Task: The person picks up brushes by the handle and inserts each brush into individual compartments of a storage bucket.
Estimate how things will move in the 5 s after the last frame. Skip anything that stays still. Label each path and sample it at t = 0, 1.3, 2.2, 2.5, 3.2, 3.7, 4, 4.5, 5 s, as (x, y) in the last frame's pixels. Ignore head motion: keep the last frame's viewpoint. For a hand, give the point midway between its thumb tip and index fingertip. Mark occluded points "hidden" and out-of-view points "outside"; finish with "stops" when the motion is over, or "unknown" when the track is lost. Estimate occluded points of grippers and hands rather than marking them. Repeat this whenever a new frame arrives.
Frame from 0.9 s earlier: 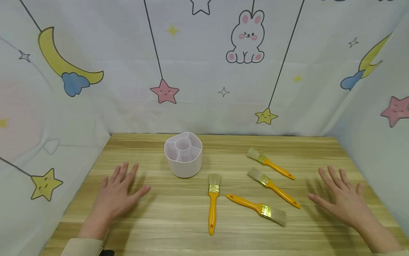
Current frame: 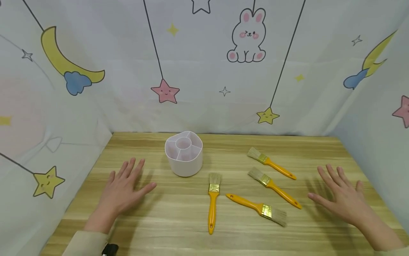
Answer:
left hand: (147, 170) (154, 154) (162, 148) (164, 148) (166, 148) (168, 148) (170, 149) stops
right hand: (308, 179) (291, 169) (271, 172) (264, 174) (247, 176) (232, 180) (223, 184) (210, 195) (206, 199)

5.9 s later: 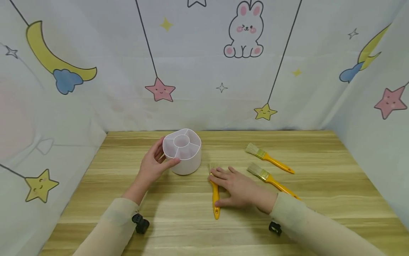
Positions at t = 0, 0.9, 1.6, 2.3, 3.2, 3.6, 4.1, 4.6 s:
paintbrush with orange handle: (215, 188) (220, 186) (220, 186) (223, 181) (224, 178) stops
right hand: (208, 189) (213, 187) (212, 184) (215, 180) (216, 173) (218, 175) stops

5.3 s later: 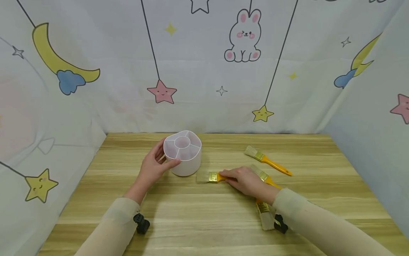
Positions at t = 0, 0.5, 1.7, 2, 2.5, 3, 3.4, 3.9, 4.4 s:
paintbrush with orange handle: (222, 177) (222, 178) (220, 152) (214, 144) (202, 131) (189, 122) (184, 120) (183, 121) (186, 128)
right hand: (219, 176) (218, 176) (219, 152) (212, 144) (200, 132) (187, 123) (182, 120) (181, 121) (184, 127)

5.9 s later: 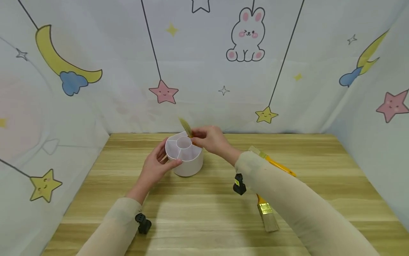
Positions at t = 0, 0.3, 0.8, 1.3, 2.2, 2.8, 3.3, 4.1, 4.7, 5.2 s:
paintbrush with orange handle: (262, 201) (262, 201) (262, 201) (262, 201) (262, 201) (262, 201) (262, 201) (259, 200) (243, 191) (237, 187)
right hand: (187, 136) (189, 135) (200, 134) (215, 137) (238, 154) (247, 169) (252, 181) (252, 196) (237, 188) (232, 185)

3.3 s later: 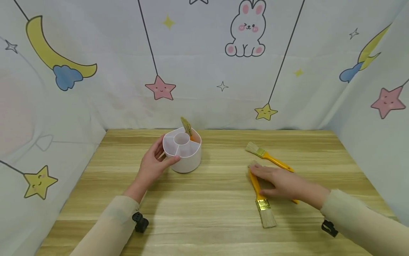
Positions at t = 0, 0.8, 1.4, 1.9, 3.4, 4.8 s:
paintbrush with orange handle: (261, 198) (256, 198) (241, 189) (234, 185) (228, 181) (227, 177)
right hand: (250, 179) (250, 194) (235, 186) (229, 182) (222, 181) (222, 173)

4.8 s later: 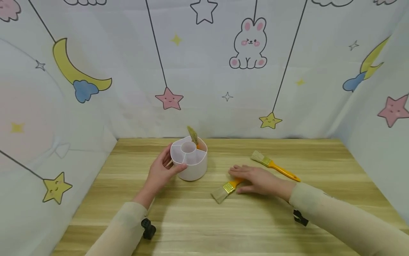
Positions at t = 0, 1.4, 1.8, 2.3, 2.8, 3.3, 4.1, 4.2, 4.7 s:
paintbrush with orange handle: (234, 184) (230, 184) (232, 180) (230, 165) (219, 155) (203, 151) (183, 134) (182, 131) (178, 121)
right hand: (229, 181) (228, 182) (229, 178) (227, 166) (215, 156) (200, 151) (181, 136) (180, 133) (176, 122)

